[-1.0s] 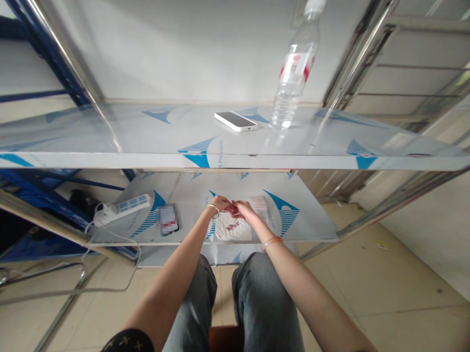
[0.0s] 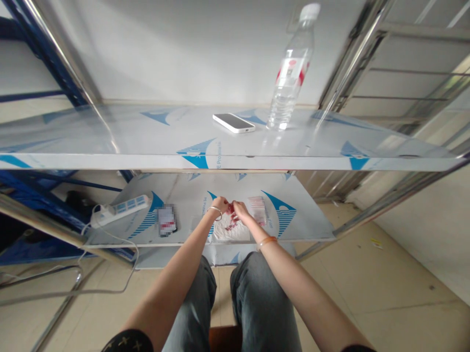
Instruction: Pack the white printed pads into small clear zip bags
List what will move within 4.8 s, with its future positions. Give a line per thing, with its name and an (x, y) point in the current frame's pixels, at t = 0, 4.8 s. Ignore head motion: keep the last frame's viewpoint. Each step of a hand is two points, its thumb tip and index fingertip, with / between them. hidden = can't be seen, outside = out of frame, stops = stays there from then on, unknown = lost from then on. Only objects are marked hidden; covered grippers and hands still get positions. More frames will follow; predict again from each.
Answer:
small clear zip bag: (229, 207) (224, 198)
right hand: (231, 202)/(228, 208) (226, 198)/(226, 198)

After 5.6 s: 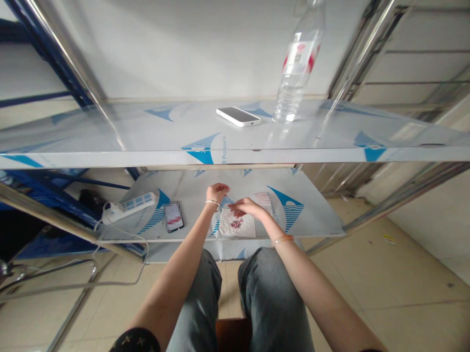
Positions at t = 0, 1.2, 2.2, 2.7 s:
small clear zip bag: (227, 200) (230, 192) (234, 195) (233, 189)
left hand: (230, 189)/(229, 189) (222, 188)/(219, 192) (228, 203)/(228, 204) (231, 201)/(232, 202)
right hand: (227, 206)/(232, 211) (233, 203)/(236, 206) (241, 202)/(240, 202) (240, 199)/(239, 200)

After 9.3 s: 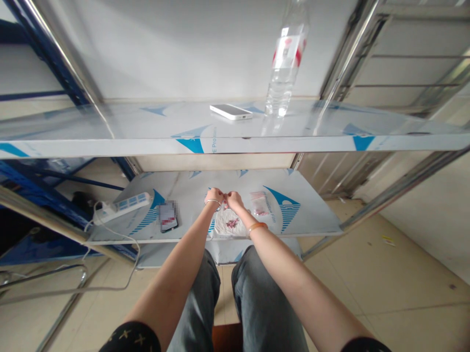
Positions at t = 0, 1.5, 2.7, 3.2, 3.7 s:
small clear zip bag: (224, 200) (231, 199) hidden (215, 206) (216, 206)
left hand: (221, 197)/(222, 197) (228, 191)/(233, 191) unknown

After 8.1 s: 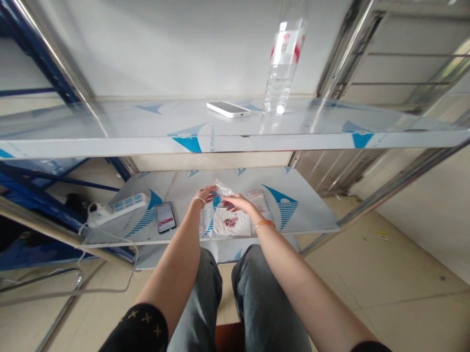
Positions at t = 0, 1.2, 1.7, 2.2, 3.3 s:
small clear zip bag: (223, 191) (219, 195) (217, 200) hidden hidden
left hand: (217, 185)/(217, 188) (215, 189)/(216, 189) (215, 188)/(214, 186) (222, 194)/(221, 194) (219, 193)/(218, 192)
right hand: (221, 197)/(222, 202) (223, 201)/(224, 202) (224, 206)/(223, 206) (228, 194)/(229, 193) unknown

